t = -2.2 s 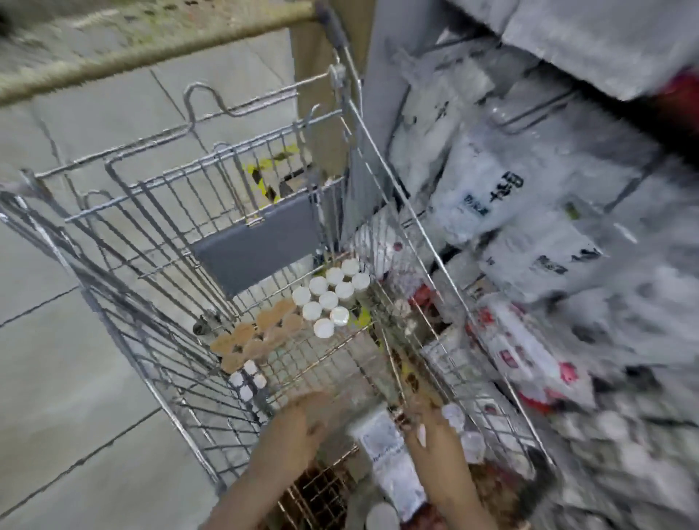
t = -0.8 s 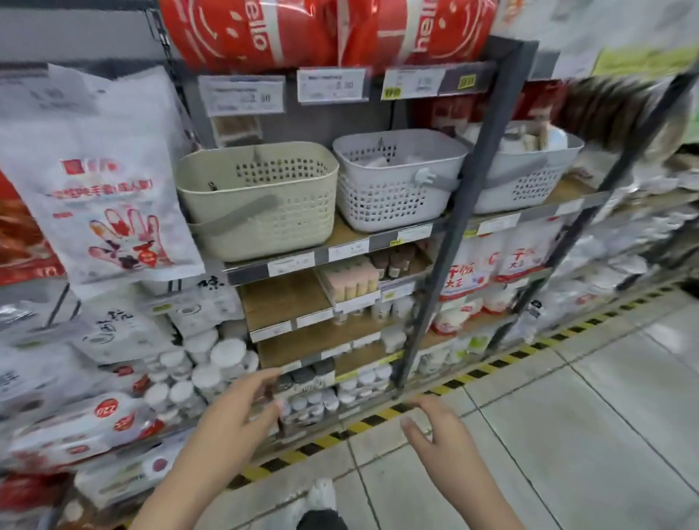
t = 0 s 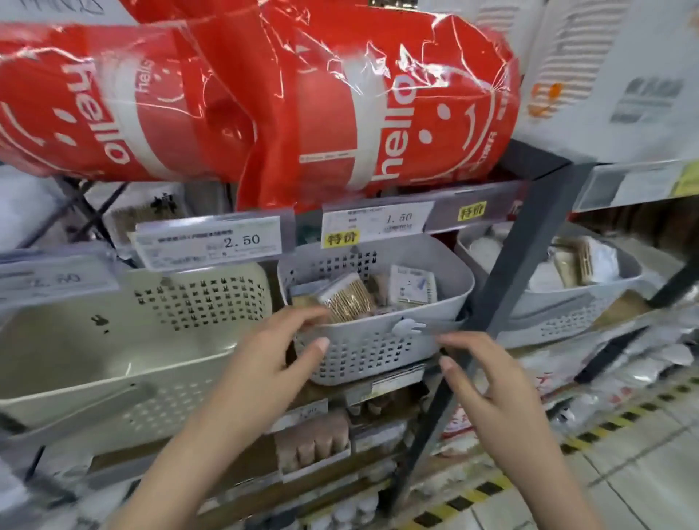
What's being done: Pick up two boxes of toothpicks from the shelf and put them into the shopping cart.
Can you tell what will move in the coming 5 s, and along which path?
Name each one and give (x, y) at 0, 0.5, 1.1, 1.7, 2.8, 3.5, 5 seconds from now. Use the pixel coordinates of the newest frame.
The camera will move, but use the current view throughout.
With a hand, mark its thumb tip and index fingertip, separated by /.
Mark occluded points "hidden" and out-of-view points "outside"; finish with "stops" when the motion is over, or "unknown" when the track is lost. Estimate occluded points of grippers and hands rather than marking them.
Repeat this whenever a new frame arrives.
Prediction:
flat clear pack of wooden swabs: (346, 297) (355, 295) (356, 295) (354, 267) hidden hidden hidden
flat swab pack with white label: (412, 286) (404, 286) (402, 279) (417, 266) outside outside outside
left hand: (332, 339)/(340, 310) (344, 281)/(333, 268) (344, 300)/(338, 281) (336, 277)/(341, 252) unknown
right hand: (438, 359)/(430, 346) (395, 264)/(392, 254) (393, 265)/(393, 243) (417, 270)/(422, 249) outside outside outside

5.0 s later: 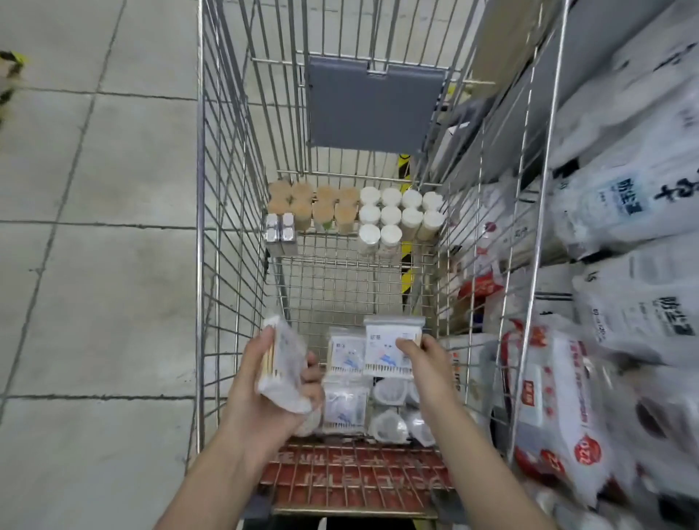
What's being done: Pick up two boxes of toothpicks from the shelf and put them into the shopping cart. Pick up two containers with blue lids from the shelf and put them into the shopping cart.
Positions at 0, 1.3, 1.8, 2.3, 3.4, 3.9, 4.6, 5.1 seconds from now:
flat clear pack of wooden swabs: (284, 366) (347, 407) (345, 410) (344, 404) stops
flat swab pack with white label: (392, 346) (350, 353) stops
left hand: (280, 335)/(307, 328) (337, 398)/(334, 379) (326, 397)/(313, 379) (302, 423)/(307, 386) unknown
right hand: (396, 342)/(397, 334) (364, 345)/(364, 334) (377, 352)/(377, 327) (415, 487)/(421, 443) unknown

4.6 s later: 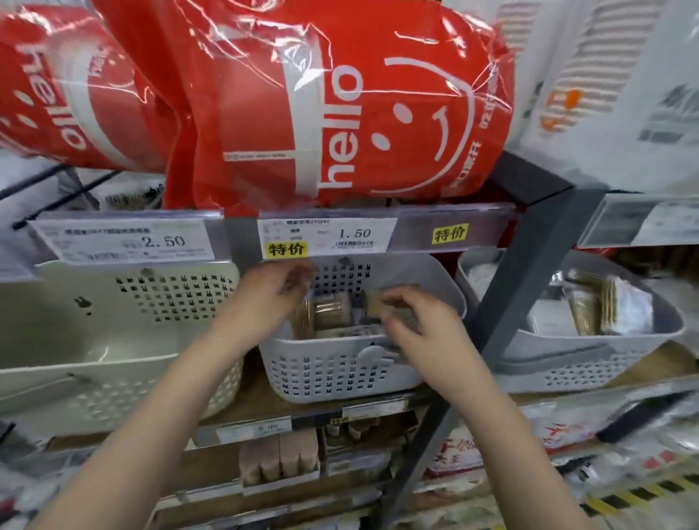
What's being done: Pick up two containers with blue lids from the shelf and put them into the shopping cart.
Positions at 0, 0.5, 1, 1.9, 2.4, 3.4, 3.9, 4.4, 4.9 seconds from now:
toothpick container with blue lid: (303, 314) (306, 315) (306, 314) (296, 300) outside hidden hidden hidden outside
toothpick container with blue lid: (378, 303) (375, 303) (373, 300) (376, 297) outside hidden hidden outside outside
left hand: (305, 282)/(317, 269) (310, 301)/(305, 285) (300, 307)/(304, 290) (315, 307)/(304, 279) outside unknown
right hand: (381, 312)/(372, 297) (374, 304)/(388, 302) (370, 300)/(393, 279) (371, 312)/(361, 275) outside unknown

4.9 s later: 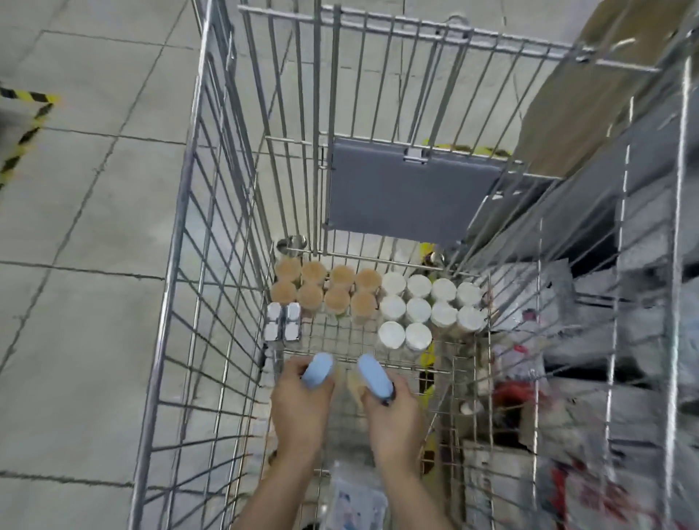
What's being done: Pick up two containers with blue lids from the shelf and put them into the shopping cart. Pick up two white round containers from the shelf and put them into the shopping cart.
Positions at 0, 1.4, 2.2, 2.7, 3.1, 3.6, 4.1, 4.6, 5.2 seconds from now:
toothpick container with blue lid: (319, 375) (344, 334) (348, 330) stops
toothpick container with blue lid: (371, 379) (363, 335) stops
left hand: (333, 370)/(319, 362) (339, 341)/(340, 330) (317, 415)/(320, 397) outside unknown
right hand: (366, 389)/(373, 372) (360, 349)/(364, 331) (371, 400)/(365, 395) outside unknown

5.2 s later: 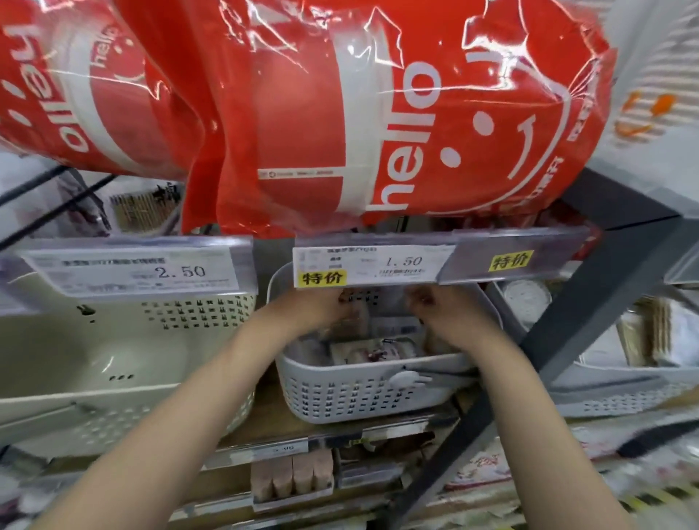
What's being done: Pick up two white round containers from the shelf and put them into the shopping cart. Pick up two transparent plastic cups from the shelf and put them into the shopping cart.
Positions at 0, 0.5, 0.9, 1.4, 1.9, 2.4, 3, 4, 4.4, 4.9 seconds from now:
round white cotton swab container: (349, 321) (352, 318) (345, 317) (338, 289) outside hidden hidden hidden outside outside
round white cotton swab container with label: (391, 350) (384, 354) (388, 332) (397, 319) outside outside hidden outside outside outside
left hand: (358, 298)/(364, 269) (346, 324)/(350, 303) (341, 325)/(338, 307) (321, 324)/(295, 272) outside unknown
right hand: (410, 295)/(403, 293) (382, 363)/(371, 342) (377, 338)/(392, 323) (365, 339)/(375, 302) outside/(309, 404) outside unknown

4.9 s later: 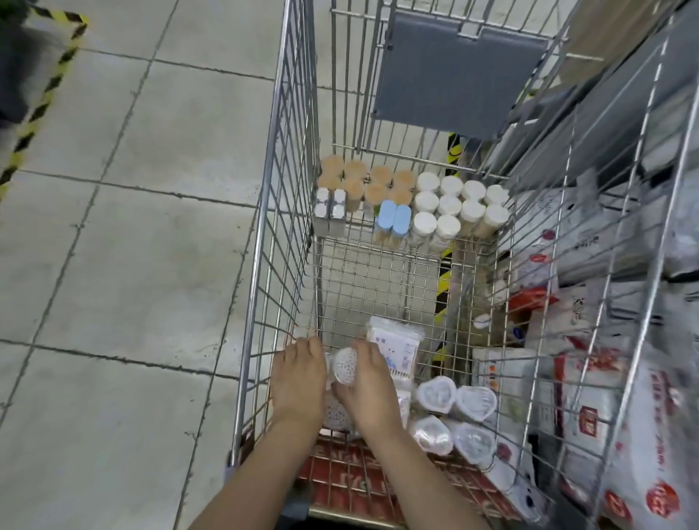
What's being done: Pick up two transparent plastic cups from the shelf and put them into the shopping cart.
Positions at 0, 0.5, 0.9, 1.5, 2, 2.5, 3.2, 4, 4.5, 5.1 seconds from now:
round white cotton swab container: (319, 366) (317, 357) (312, 357) (304, 358) hidden hidden hidden hidden hidden hidden
left hand: (311, 376)/(312, 343) (315, 374)/(307, 336) (313, 376)/(310, 340) (331, 389)/(336, 357) (416, 528)/(441, 461) unknown
right hand: (334, 384)/(348, 341) (333, 378)/(345, 333) (337, 380)/(343, 342) (375, 392)/(375, 365) outside unknown

